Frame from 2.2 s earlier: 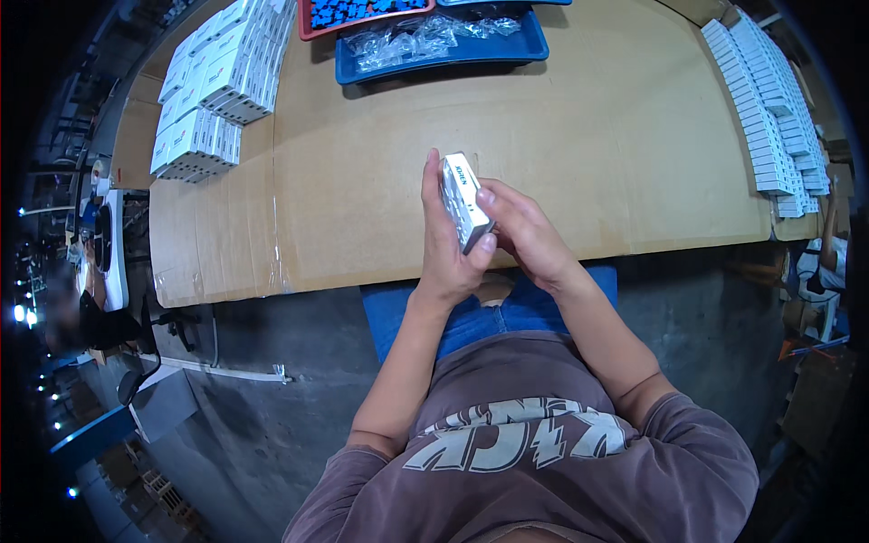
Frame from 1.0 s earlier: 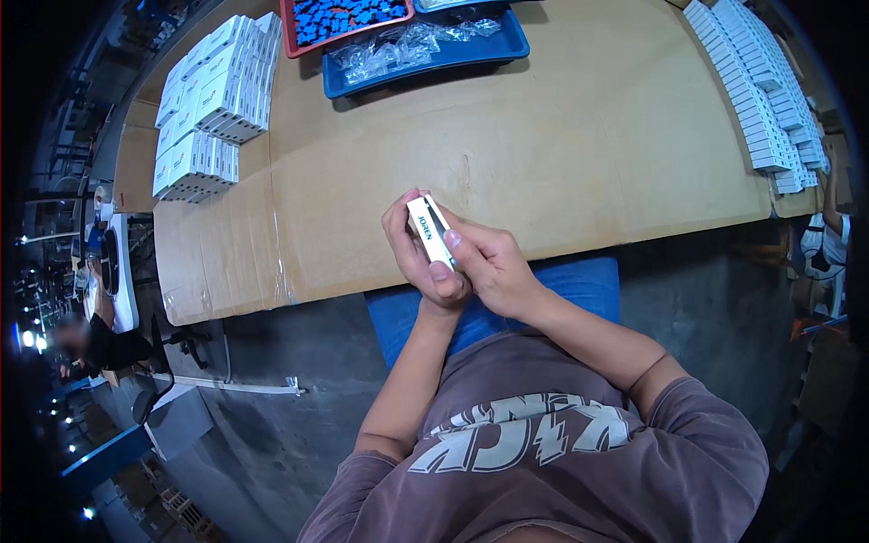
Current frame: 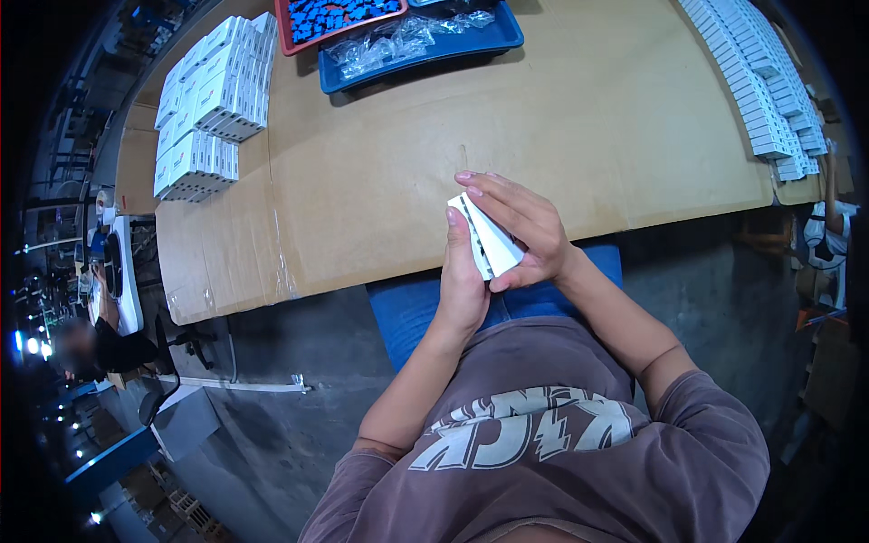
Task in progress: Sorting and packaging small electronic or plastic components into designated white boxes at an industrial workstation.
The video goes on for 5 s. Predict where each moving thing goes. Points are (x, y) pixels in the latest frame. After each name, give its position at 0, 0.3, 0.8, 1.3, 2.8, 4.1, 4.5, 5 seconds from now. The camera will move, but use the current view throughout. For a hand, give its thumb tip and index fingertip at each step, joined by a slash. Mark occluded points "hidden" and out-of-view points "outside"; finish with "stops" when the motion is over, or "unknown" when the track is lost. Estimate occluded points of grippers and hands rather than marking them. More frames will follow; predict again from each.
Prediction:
white box base with patterned insert: (472, 239) (488, 203) (428, 208) (432, 201) (433, 203) (458, 226) (468, 221) (461, 226)
white square box lid: (496, 238) (502, 197) (451, 209) (453, 206) (448, 209) (476, 226) (477, 217) (473, 218)
left hand: (445, 210)/(493, 191) (493, 237)/(473, 172) (421, 195)/(433, 174) (439, 199)/(453, 187) (426, 204)/(417, 168) (471, 262)/(431, 173) (486, 250)/(454, 181) (467, 247)/(450, 192)
right hand: (485, 294)/(471, 193) (543, 239)/(487, 157) (481, 248)/(462, 194) (474, 228)/(459, 195) (455, 247)/(452, 196) (488, 199)/(466, 211) (475, 216)/(463, 206) (475, 223)/(450, 220)

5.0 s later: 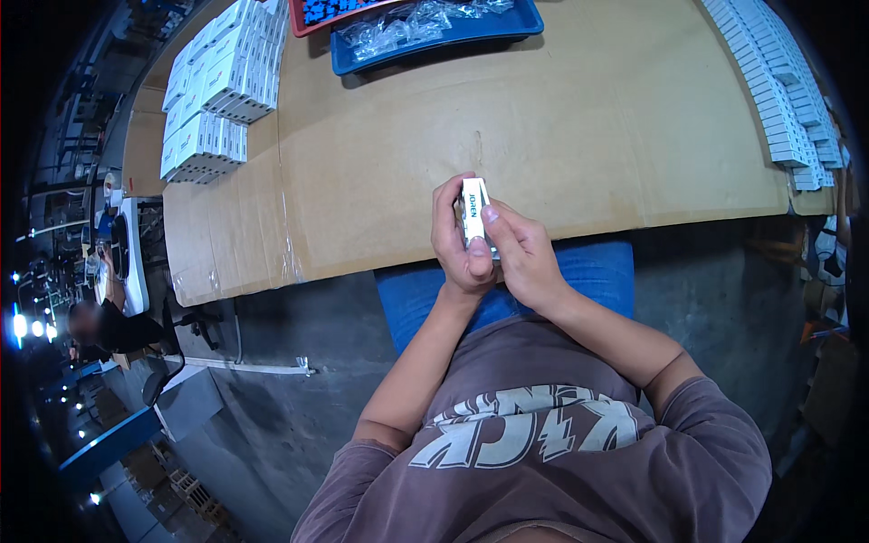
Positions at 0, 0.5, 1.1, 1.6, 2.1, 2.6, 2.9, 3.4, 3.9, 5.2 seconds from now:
white box base with patterned insert: (472, 214) (459, 200) (483, 219) (494, 177) (442, 186) (440, 198) (430, 193) (471, 194) (450, 202) (462, 227)
white square box lid: (486, 206) (478, 199) (506, 220) (507, 171) (465, 189) (456, 194) (448, 193) (482, 191) (461, 203) (477, 223)
left hand: (478, 236)/(463, 178) (476, 232)/(452, 162) (458, 186)/(507, 173) (492, 197)/(496, 165) (445, 185)/(475, 178) (435, 198)/(465, 183) (427, 194)/(440, 173) (504, 226)/(447, 157) (445, 211)/(433, 165) (489, 279)/(437, 184)
right hand: (487, 212)/(462, 208) (501, 202)/(484, 179) (492, 261)/(488, 177) (527, 182)/(494, 157) (485, 226)/(473, 180) (477, 218)/(470, 186) (479, 214)/(458, 189) (487, 197)/(477, 181) (468, 240)/(459, 190) (480, 224)/(464, 207)

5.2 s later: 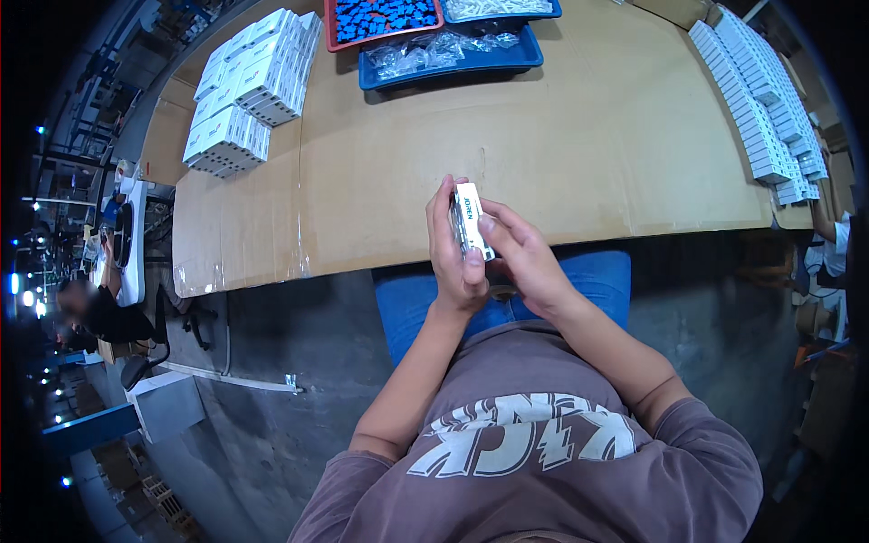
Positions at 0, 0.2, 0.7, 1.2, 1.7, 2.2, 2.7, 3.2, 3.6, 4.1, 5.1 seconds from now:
white box base with patterned insert: (467, 219) (471, 234) (461, 248) (442, 218) (469, 214) (490, 187) (437, 205) (451, 203) (445, 205) (475, 198) (446, 210)
white square box lid: (481, 216) (482, 224) (477, 238) (463, 215) (493, 212) (505, 186) (457, 206) (465, 201) (460, 202) (485, 195) (461, 206)
left hand: (491, 255)/(448, 180) (505, 265)/(453, 189) (471, 290)/(442, 205) (425, 232)/(428, 178) (451, 195)/(497, 189) (472, 204)/(465, 170) (432, 199)/(446, 188) (454, 203)/(475, 198) (446, 207)/(467, 201) (500, 233)/(436, 166) (441, 202)/(435, 169)
right hand: (484, 217)/(468, 208) (484, 230)/(468, 212) (484, 250)/(462, 215) (496, 250)/(496, 182) (484, 260)/(477, 188) (538, 195)/(495, 169) (485, 234)/(474, 203) (490, 221)/(484, 201) (486, 222)/(477, 200) (493, 203)/(481, 191) (474, 235)/(465, 201)

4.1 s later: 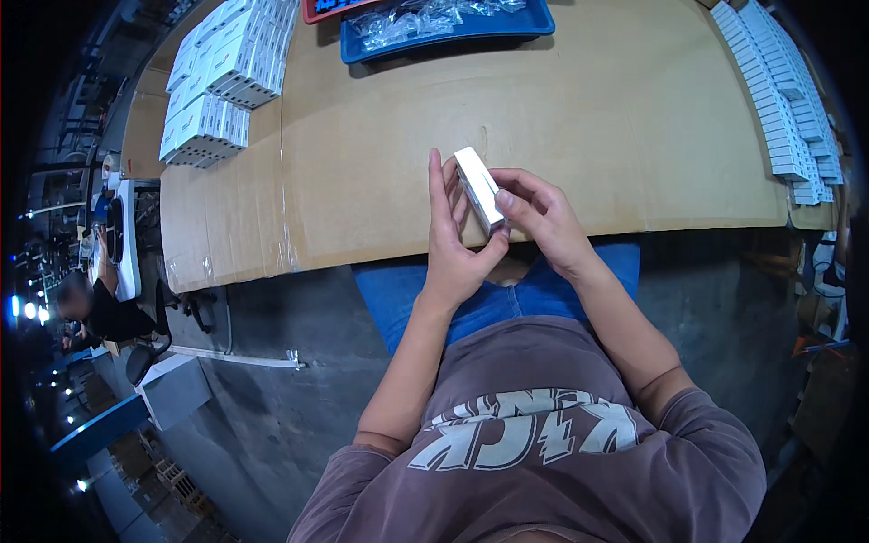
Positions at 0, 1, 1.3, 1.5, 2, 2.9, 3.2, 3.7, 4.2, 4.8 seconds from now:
white box base with patterned insert: (477, 189) (448, 211) (453, 221) (473, 230) (479, 211) (464, 200) (478, 213) (474, 217) (394, 182) (410, 97)
white square box lid: (487, 186) (461, 202) (473, 216) (490, 224) (484, 203) (470, 196) (489, 210) (493, 182) (526, 165) (496, 127)
left hand: (504, 228)/(430, 153) (436, 201)/(429, 156) (451, 225)/(447, 155) (474, 243)/(471, 159) (504, 237)/(448, 163) (464, 232)/(442, 167) (430, 184)/(481, 175) (437, 180)/(488, 176) (403, 198)/(385, 171) (456, 181)/(443, 150)
right hand: (497, 196)/(484, 179) (474, 234)/(465, 195) (494, 194)/(470, 196) (506, 199)/(473, 210) (487, 200)/(471, 192) (482, 207)/(466, 180) (479, 257)/(465, 173) (496, 220)/(488, 149) (532, 187)/(548, 161) (493, 166)/(498, 133)

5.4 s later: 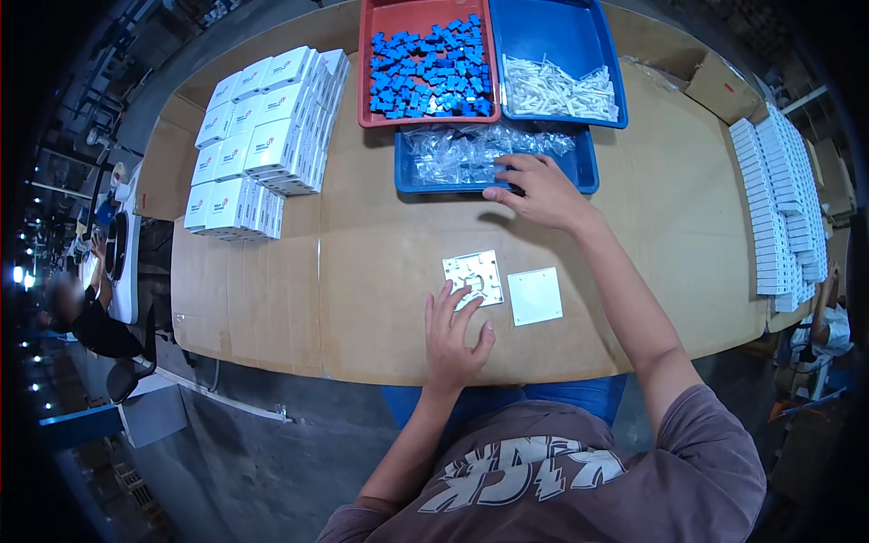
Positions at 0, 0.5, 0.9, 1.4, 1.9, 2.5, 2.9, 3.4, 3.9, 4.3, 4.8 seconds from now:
small clear plastic bag: hidden (548, 167) (505, 251) (499, 249) (500, 256) (513, 243) (498, 244) (480, 248) (490, 247) (490, 242) (486, 254)
left hand: (485, 324)/(480, 302) (481, 328)/(477, 305) (492, 241)/(495, 232) (487, 239)/(498, 231) (485, 246)/(501, 242) (495, 254)/(497, 251) (494, 251)/(493, 247) (490, 258)/(491, 252) (490, 263)/(488, 259) (495, 266)/(488, 262) (478, 248)/(484, 251)
right hand: (489, 196)/(502, 179) (558, 159)/(546, 160) (521, 250)/(519, 242) (502, 235)/(496, 243) (505, 242)/(497, 258) (528, 235)/(519, 243) (511, 250)/(508, 240) (500, 257)/(491, 247) (505, 249)/(496, 246) (511, 248)/(506, 242) (508, 261)/(508, 240)

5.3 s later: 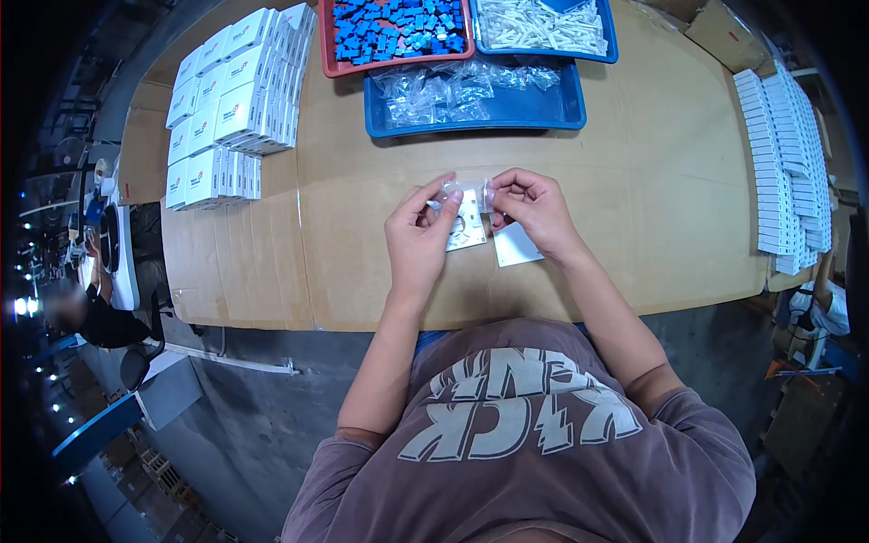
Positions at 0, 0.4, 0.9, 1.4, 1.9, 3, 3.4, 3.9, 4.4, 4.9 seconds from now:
small clear plastic bag: (468, 197) (470, 206) (466, 206) (480, 221) (492, 232) (489, 279) (491, 260) (487, 242) (482, 235) (483, 214)
small white plastic part: hidden hidden hidden hidden hidden hidden hidden (535, 4) (566, 16) (506, 173)
left hand: (462, 198)/(452, 183) (487, 222)/(473, 187) (488, 219)/(468, 191) (469, 195)/(499, 205) (480, 212)/(502, 223) (474, 260)/(506, 271) (472, 244)/(509, 247) (465, 226)/(505, 226) (456, 217)/(498, 211) (462, 195)/(501, 193)
right hand: (491, 197)/(487, 193) (488, 200)/(484, 198) (500, 184)/(490, 185) (503, 182)/(476, 182) (495, 213)/(489, 221) (555, 10)/(547, 9) (548, 10)/(542, 9) (540, 10)/(539, 9) (571, 11)/(559, 3) (519, 171)/(512, 161)

